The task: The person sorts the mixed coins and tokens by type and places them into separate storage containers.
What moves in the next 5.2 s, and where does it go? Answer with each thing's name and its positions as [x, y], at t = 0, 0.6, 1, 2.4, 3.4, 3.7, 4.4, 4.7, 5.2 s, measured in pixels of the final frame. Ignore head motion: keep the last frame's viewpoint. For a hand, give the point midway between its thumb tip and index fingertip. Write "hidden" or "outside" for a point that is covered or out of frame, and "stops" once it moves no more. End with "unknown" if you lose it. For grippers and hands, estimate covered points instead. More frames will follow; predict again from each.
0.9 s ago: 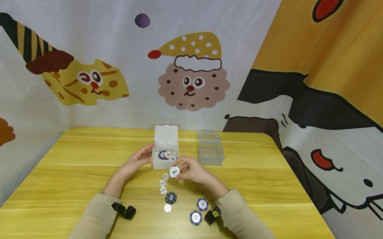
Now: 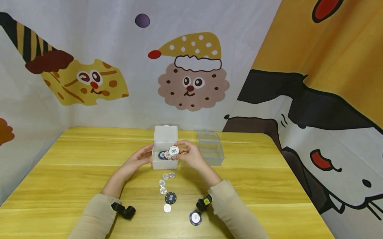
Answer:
right hand: [174, 152] [173, 148] [173, 148] [172, 160] [172, 185] [172, 191] [171, 197] [171, 199] [172, 201]

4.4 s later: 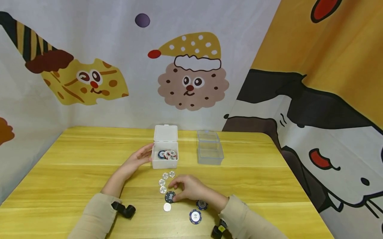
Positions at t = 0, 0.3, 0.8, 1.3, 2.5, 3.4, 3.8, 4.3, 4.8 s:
black poker chip: [171, 197] [170, 197] [171, 197] [171, 198] [173, 184] [172, 161] [171, 152] [171, 147] [170, 146]
right hand: [171, 196] [171, 198] [172, 200] [171, 200] [174, 186] [173, 163] [172, 153] [171, 148] [170, 146]

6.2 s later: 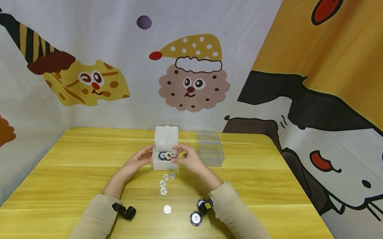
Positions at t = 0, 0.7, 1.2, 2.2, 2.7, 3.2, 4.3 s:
right hand: [173, 155] [178, 166] [184, 177] [197, 199] [201, 205] [202, 207] [203, 208]

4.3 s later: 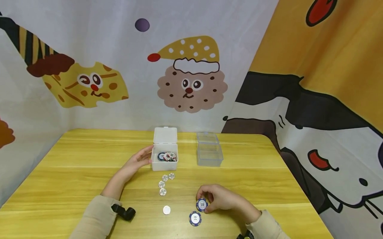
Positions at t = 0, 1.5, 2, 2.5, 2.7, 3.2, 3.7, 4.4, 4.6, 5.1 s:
blue poker chip: [202, 204] [197, 186] [191, 172] [186, 164] [184, 161] [177, 154] [173, 150] [159, 156] stops
right hand: [202, 208] [197, 188] [191, 175] [186, 165] [184, 163] [177, 156] [172, 151] [171, 151] [172, 151] [175, 161]

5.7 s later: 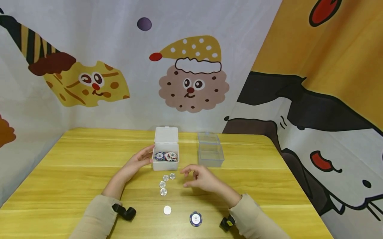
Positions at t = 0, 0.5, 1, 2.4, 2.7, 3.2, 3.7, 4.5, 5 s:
blue poker chip: [196, 219] [196, 219] [196, 219] [195, 218] [195, 217] [193, 217] [191, 210] [185, 183] [180, 166]
right hand: [182, 180] [188, 200] [193, 215] [196, 222] [196, 221] [194, 221] [192, 213] [186, 185] [181, 167]

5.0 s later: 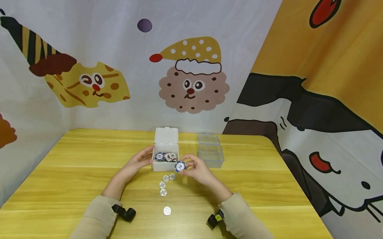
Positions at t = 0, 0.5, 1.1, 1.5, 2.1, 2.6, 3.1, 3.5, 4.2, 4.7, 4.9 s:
blue poker chip: [180, 167] [175, 153] [172, 156] stops
right hand: [181, 168] [176, 154] [174, 149] [173, 150] [173, 152] [180, 153] [196, 151] [208, 148] [224, 146] [227, 148] [227, 148]

